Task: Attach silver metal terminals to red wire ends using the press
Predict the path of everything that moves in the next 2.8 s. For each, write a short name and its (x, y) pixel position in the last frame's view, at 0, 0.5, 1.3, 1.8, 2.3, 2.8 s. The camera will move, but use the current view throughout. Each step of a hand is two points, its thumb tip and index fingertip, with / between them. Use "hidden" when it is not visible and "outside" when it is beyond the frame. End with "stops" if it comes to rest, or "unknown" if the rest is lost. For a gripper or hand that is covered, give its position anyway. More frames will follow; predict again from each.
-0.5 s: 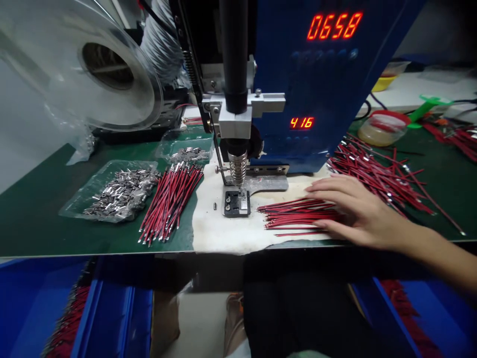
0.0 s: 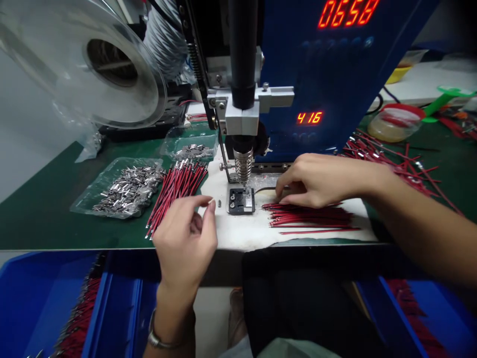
left hand: (207, 210)/(209, 207) (222, 199)/(220, 197) (222, 201)/(219, 198) (219, 201)/(219, 200) (220, 200)/(216, 199) (221, 200)/(220, 204)

